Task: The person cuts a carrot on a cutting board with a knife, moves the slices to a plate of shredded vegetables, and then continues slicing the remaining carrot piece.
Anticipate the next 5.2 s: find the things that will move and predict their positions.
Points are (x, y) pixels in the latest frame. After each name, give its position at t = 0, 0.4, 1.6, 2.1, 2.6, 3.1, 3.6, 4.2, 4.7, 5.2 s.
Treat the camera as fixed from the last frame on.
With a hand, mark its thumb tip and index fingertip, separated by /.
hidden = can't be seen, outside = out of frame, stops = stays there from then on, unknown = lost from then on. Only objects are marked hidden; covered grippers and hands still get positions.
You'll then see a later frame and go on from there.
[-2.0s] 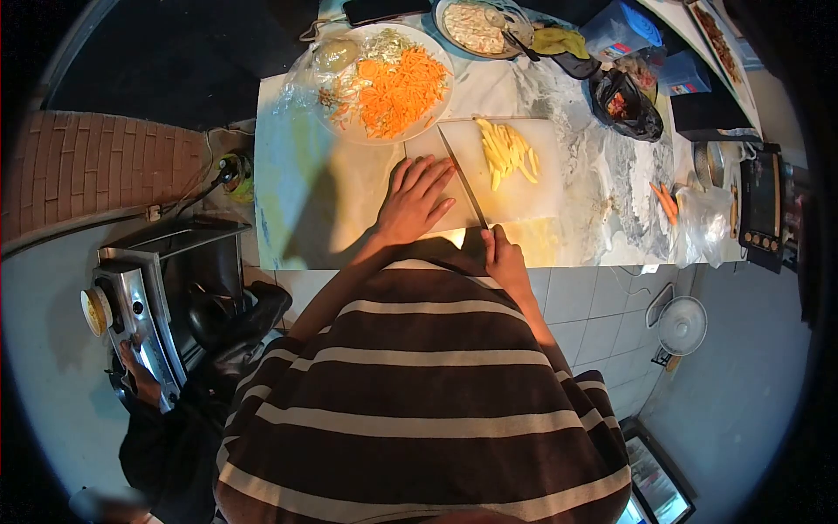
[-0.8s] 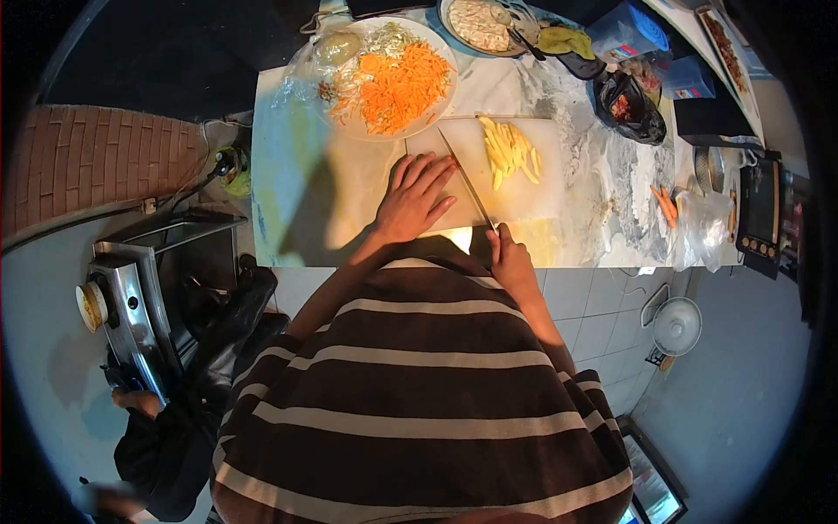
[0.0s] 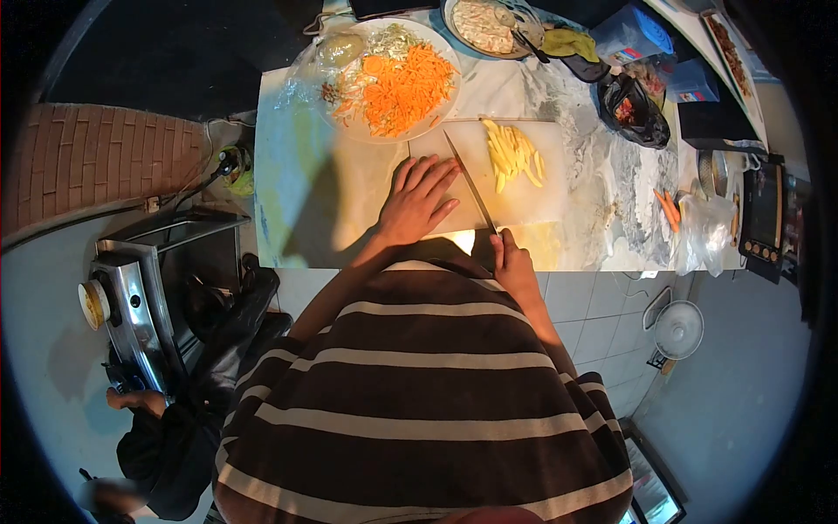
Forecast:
kitchen knife: (475, 193) (474, 192) (474, 194) (477, 195) (476, 195) (479, 195) (477, 197) (479, 192) (488, 189) (474, 166)
small carrot piece: (456, 166) (456, 166) hidden hidden (431, 159) hidden hidden hidden hidden hidden
left hand: (454, 199)/(457, 164) (454, 200)/(456, 166) (455, 198)/(456, 162) (453, 196)/(451, 158) (434, 189)/(437, 168) (450, 192)/(453, 159) (449, 188)/(445, 155) (445, 185)/(438, 153) (427, 167)/(423, 155) (451, 119)/(449, 117)
right hand: (491, 235)/(500, 238) (491, 235)/(498, 239) (490, 236)/(497, 238) (490, 237)/(498, 236) (490, 236)/(498, 238) (493, 235)/(502, 236) (490, 235)/(502, 236) (494, 229)/(492, 234) (504, 219)/(498, 245) (502, 201)/(495, 231)

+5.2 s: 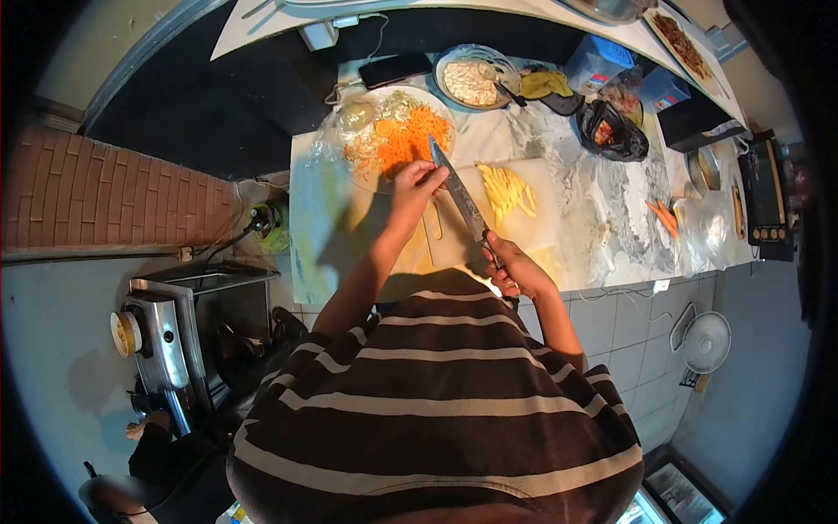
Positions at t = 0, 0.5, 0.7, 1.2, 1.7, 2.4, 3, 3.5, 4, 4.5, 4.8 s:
kitchen knife: (465, 203) (450, 167) (454, 158) (462, 161) (466, 172) (465, 165) (475, 174) (481, 216) (475, 231) (471, 237) (464, 203)
left hand: (444, 167)/(443, 166) (411, 137)/(415, 136) (408, 130)/(411, 126) (403, 129)/(403, 116) (405, 125)/(403, 114) (405, 116)/(401, 107) (410, 124)/(418, 113) (439, 210)/(440, 195) (451, 225)/(448, 197) (449, 223)/(447, 192) (441, 187)/(436, 154)
right hand: (491, 228)/(490, 255) (473, 190)/(475, 217) (476, 180)/(478, 207) (482, 185)/(483, 213) (486, 195)/(485, 222) (484, 188)/(483, 214) (493, 199)/(494, 225) (497, 242)/(497, 250) (492, 260)/(490, 263) (491, 254)/(490, 278) (485, 223)/(483, 249)

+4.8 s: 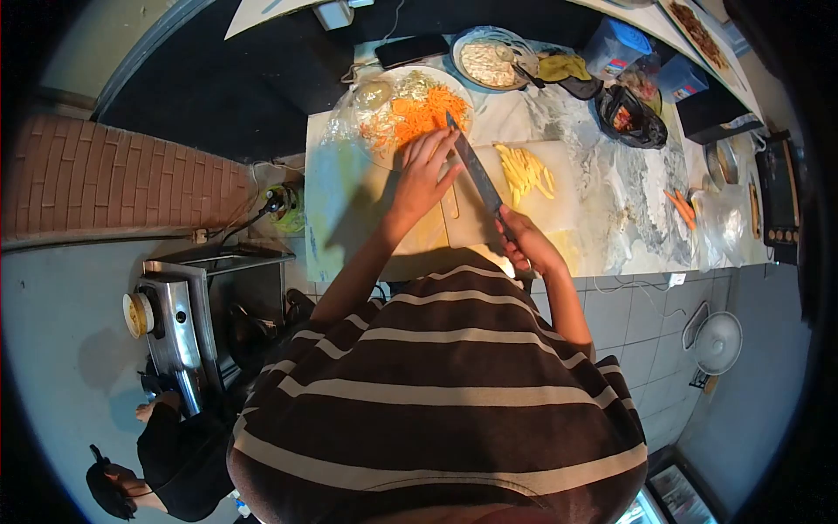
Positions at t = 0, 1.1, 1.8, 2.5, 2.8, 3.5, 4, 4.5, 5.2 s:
kitchen knife: (482, 181) (492, 169) (496, 168) (499, 171) (496, 173) (489, 174) (470, 177) (486, 197) (490, 201)
round carrot slice: hidden hidden hidden hidden hidden hidden (429, 163) (466, 176) (473, 185)
left hand: (459, 164)/(454, 131) (399, 124)/(394, 116) (414, 124)/(407, 109) (408, 110)/(395, 113) (392, 104)/(383, 106) (386, 125)/(383, 116) (437, 160)/(428, 157) (473, 185)/(466, 164) (478, 192)/(472, 170)
right hand: (503, 202)/(501, 228) (505, 196)/(502, 204) (509, 197)/(504, 201) (512, 200)/(506, 211) (512, 201)/(508, 218) (505, 203)/(501, 216) (489, 208)/(488, 225) (498, 224)/(497, 238) (503, 228)/(502, 238)

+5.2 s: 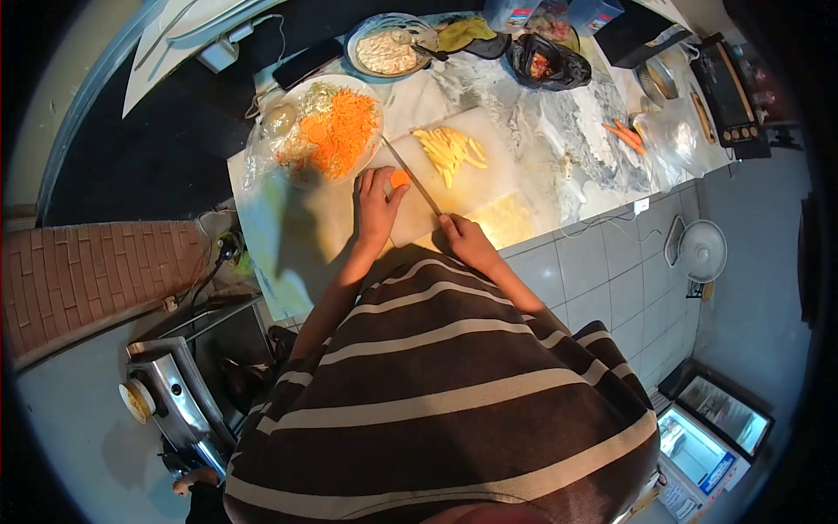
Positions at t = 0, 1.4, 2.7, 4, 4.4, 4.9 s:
left hand: (406, 185)/(394, 166) (401, 182)/(390, 165) (402, 180)/(392, 165) (387, 180)/(378, 171) (398, 176)/(392, 164) (404, 184)/(393, 170)

